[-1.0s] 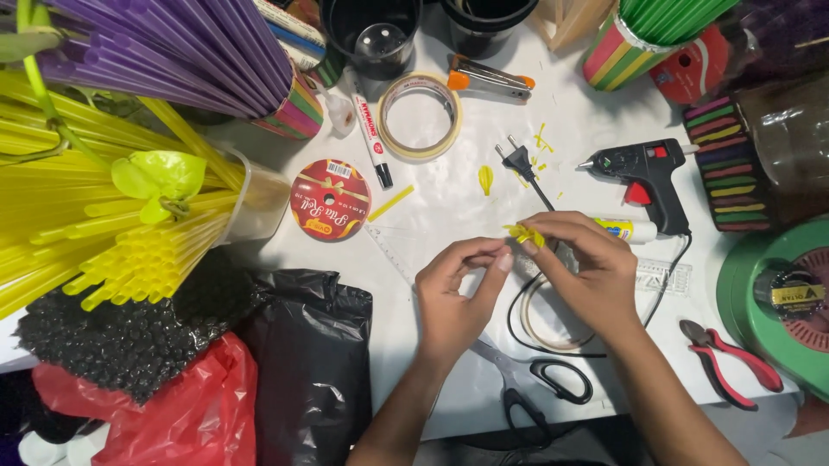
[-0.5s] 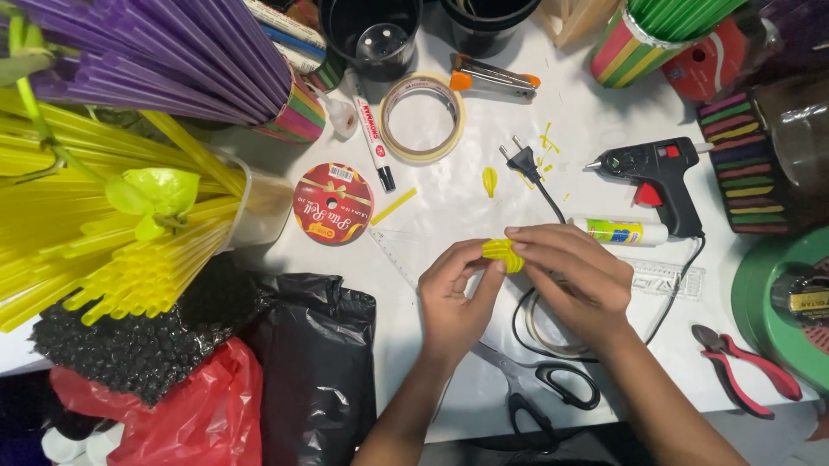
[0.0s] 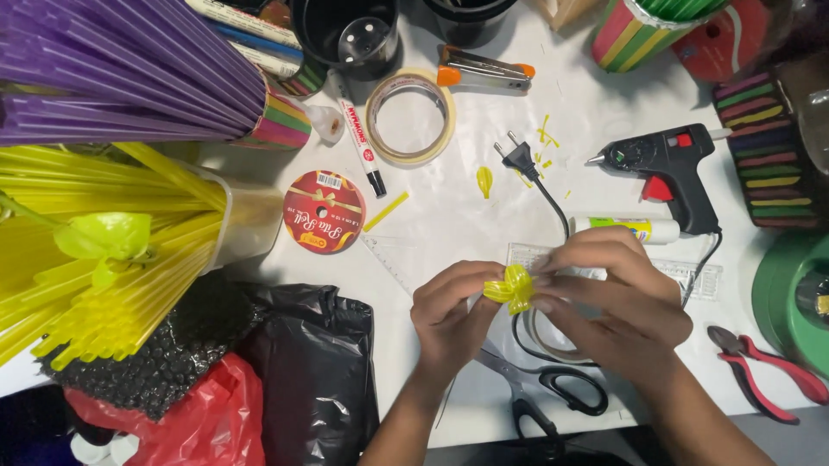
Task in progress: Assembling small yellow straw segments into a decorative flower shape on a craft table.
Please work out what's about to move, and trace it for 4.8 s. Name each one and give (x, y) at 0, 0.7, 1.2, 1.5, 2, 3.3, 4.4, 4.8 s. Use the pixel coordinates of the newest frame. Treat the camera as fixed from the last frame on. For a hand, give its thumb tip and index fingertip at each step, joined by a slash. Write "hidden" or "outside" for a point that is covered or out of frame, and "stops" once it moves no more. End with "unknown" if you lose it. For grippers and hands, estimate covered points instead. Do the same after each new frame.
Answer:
yellow straw flower: (510, 287) (509, 291) (513, 298) (508, 281) (504, 282) (493, 275) (521, 293) (521, 310)
left hand: (507, 289)/(503, 281) (509, 294)/(504, 284) (507, 304)/(512, 288) (509, 290)/(503, 274) (499, 288)/(499, 276) (488, 277)/(489, 268) (519, 300)/(521, 287) (519, 307)/(526, 294)
right hand: (535, 299)/(538, 281) (520, 285)/(519, 279) (521, 292)/(519, 284) (535, 303)/(540, 290) (517, 299)/(520, 285) (509, 312)/(503, 280) (539, 300)/(532, 255) (546, 317)/(518, 306)

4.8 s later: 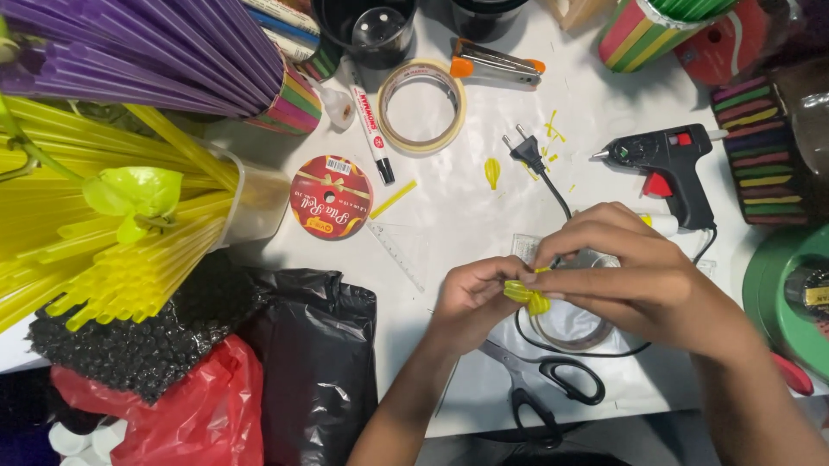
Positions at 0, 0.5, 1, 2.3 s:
yellow straw flower: (528, 293) (526, 286) (523, 278) (510, 263)
left hand: (525, 293)/(531, 281) (525, 290)/(529, 281) (524, 286)/(524, 277) (515, 272)/(512, 260)
right hand: (557, 296)/(532, 283) (551, 277)/(520, 266) (552, 292)/(541, 282) (557, 278)/(526, 270)

